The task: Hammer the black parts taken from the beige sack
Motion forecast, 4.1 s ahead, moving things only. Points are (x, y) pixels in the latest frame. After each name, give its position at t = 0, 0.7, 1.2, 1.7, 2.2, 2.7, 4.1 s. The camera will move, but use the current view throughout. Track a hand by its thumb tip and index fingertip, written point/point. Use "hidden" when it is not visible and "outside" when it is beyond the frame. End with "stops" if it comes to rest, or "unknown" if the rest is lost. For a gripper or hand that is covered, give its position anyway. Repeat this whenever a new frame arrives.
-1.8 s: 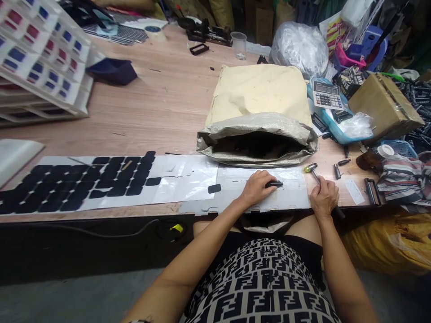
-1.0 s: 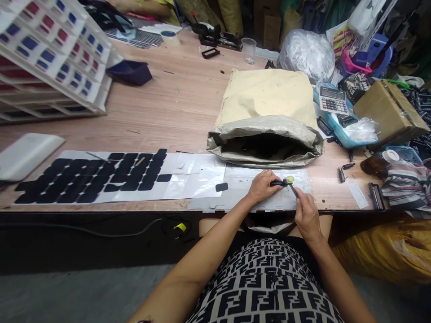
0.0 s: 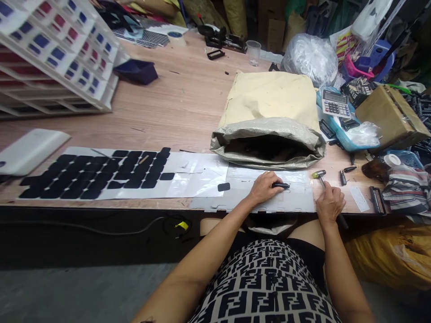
small yellow-faced hammer: (325, 187) (324, 187) (323, 187) (323, 188) (324, 187) (299, 194) (321, 186)
black plastic part: hidden hidden hidden (290, 162) (282, 185) (280, 184) hidden
left hand: (282, 187)/(281, 184) (262, 226)/(266, 222) (293, 154)/(293, 158) (292, 165)/(289, 162) (281, 187)/(283, 183) (280, 188)/(282, 184) (266, 230)/(272, 227)
right hand: (327, 192)/(326, 183) (326, 192)/(325, 182) (324, 192)/(325, 183) (325, 193)/(325, 183) (324, 193)/(323, 182) (303, 198)/(299, 188) (322, 189)/(322, 181)

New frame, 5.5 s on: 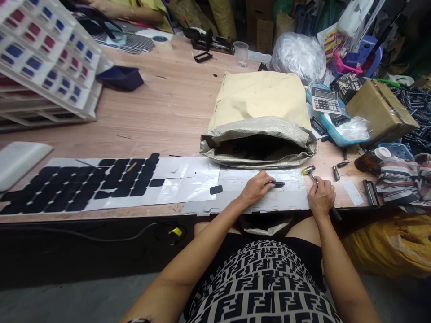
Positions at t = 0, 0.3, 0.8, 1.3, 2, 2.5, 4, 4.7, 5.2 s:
small yellow-faced hammer: (315, 182) (315, 182) (295, 192) (287, 194) (314, 181) (315, 181) (314, 184) (292, 191) (314, 182)
left hand: (273, 183)/(276, 182) (275, 187)/(276, 182) (275, 186)/(276, 183) (276, 185)/(277, 182) (277, 189)/(276, 186) (265, 228)/(269, 226) (274, 186)/(274, 183) stops
right hand: (316, 185)/(316, 178) (316, 185)/(317, 178) (297, 196)/(293, 188) (291, 197)/(285, 189) (315, 184)/(316, 177) (315, 184)/(316, 177) (314, 185)/(313, 179) (294, 195)/(289, 188) (314, 184)/(313, 178)

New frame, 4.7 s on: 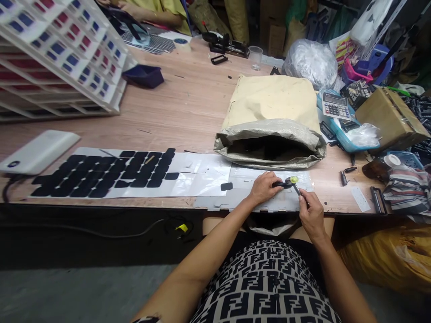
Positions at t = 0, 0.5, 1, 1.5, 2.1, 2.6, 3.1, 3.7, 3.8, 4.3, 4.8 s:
small yellow-faced hammer: (300, 193) (321, 186) (321, 185) (320, 185) (321, 186) (320, 185) (307, 191) (294, 195) (294, 196) (324, 185) (323, 185)
black plastic part: (281, 184) (282, 185) (292, 229) hidden hidden hidden hidden hidden hidden hidden hidden
black plastic part: hidden hidden hidden hidden hidden (282, 186) (282, 185) (279, 183) (278, 184) (282, 185) (287, 232)
left hand: (282, 187)/(282, 183) (282, 187)/(281, 184) (287, 230)/(289, 225) (272, 228)/(275, 221) (275, 149)/(271, 146) (281, 187)/(281, 184) (281, 187)/(282, 184) (281, 186)/(283, 183) (281, 186)/(283, 183) (281, 186)/(281, 183) (283, 232)/(288, 229)
right hand: (302, 197)/(297, 190) (321, 187)/(320, 182) (321, 187)/(322, 181) (321, 188)/(321, 181) (321, 188)/(321, 182) (320, 188)/(321, 182) (311, 194)/(307, 187) (297, 198)/(292, 190) (297, 198)/(292, 190) (324, 187)/(324, 181) (323, 188)/(323, 182)

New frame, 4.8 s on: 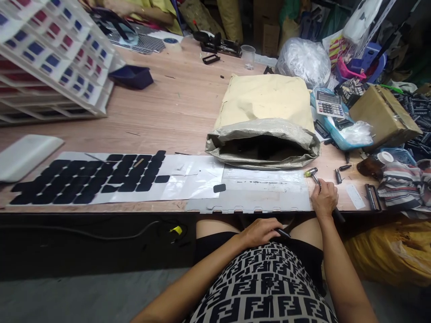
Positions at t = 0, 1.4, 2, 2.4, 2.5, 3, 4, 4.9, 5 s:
small yellow-faced hammer: (318, 183) (318, 184) (315, 185) (297, 193) (298, 192) (303, 188) (319, 181) stops
black plastic part: hidden (276, 174) (278, 184) (277, 184) (278, 185) (279, 184) (276, 235) hidden hidden
left hand: (279, 232)/(283, 229) (275, 176)/(274, 173) (277, 187)/(278, 183) (277, 187)/(279, 183) (278, 187)/(279, 183) (277, 187)/(278, 183) (274, 233)/(275, 234) (270, 155)/(262, 152) (268, 155)/(260, 154)
right hand: (319, 186)/(319, 180) (318, 187)/(318, 181) (315, 188)/(313, 182) (300, 195)/(295, 189) (300, 195)/(295, 189) (305, 191)/(301, 185) (319, 182)/(320, 177) stops

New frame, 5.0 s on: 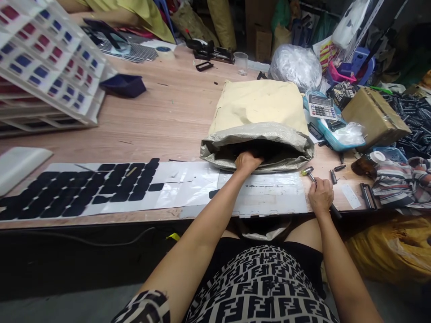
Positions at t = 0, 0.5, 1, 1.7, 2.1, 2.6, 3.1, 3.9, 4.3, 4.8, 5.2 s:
small yellow-faced hammer: (315, 182) (314, 182) (301, 190) (283, 197) (312, 186) (318, 179) (318, 179) (318, 179) (318, 179) (316, 182) (296, 193)
black plastic part: hidden hidden hidden hidden hidden hidden hidden hidden (268, 175) (274, 187) (275, 186)
left hand: (263, 158)/(256, 157) (271, 190)/(272, 187) (271, 189)/(273, 185) (271, 188)/(273, 185) (272, 189)/(273, 185) (275, 196)/(274, 194) (263, 228)/(265, 224) (240, 158)/(237, 155) (268, 178)/(265, 174) (275, 189)/(274, 185) (276, 189)/(274, 185)
right hand: (314, 184)/(314, 179) (314, 184)/(315, 178) (302, 192)/(299, 187) (286, 199)/(282, 194) (313, 188)/(312, 183) (317, 180)/(319, 175) (317, 180)/(319, 175) (317, 181)/(318, 176) (317, 180)/(318, 176) (316, 183)/(315, 177) (297, 196)/(293, 189)

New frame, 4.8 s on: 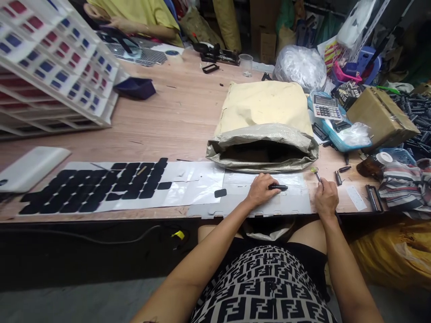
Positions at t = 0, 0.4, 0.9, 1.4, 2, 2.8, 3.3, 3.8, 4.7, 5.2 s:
small yellow-faced hammer: (321, 182) (300, 193) (290, 195) (318, 183) (321, 177) (321, 177) (321, 179) (321, 179) (296, 198) (298, 193)
left hand: (279, 189)/(278, 185) (280, 189)/(278, 185) (280, 189)/(278, 184) (280, 188)/(278, 185) (278, 187)/(278, 191) (276, 183)/(278, 184) (268, 152)/(262, 152) (278, 190)/(278, 186) stops
right hand: (321, 184)/(320, 178) (301, 196)/(298, 190) (293, 197)/(288, 191) (318, 185)/(318, 180) (318, 174)/(320, 171) (318, 175)/(320, 170) (318, 175)/(319, 172) (318, 175)/(319, 171) (299, 201)/(294, 191) (300, 196)/(296, 187)

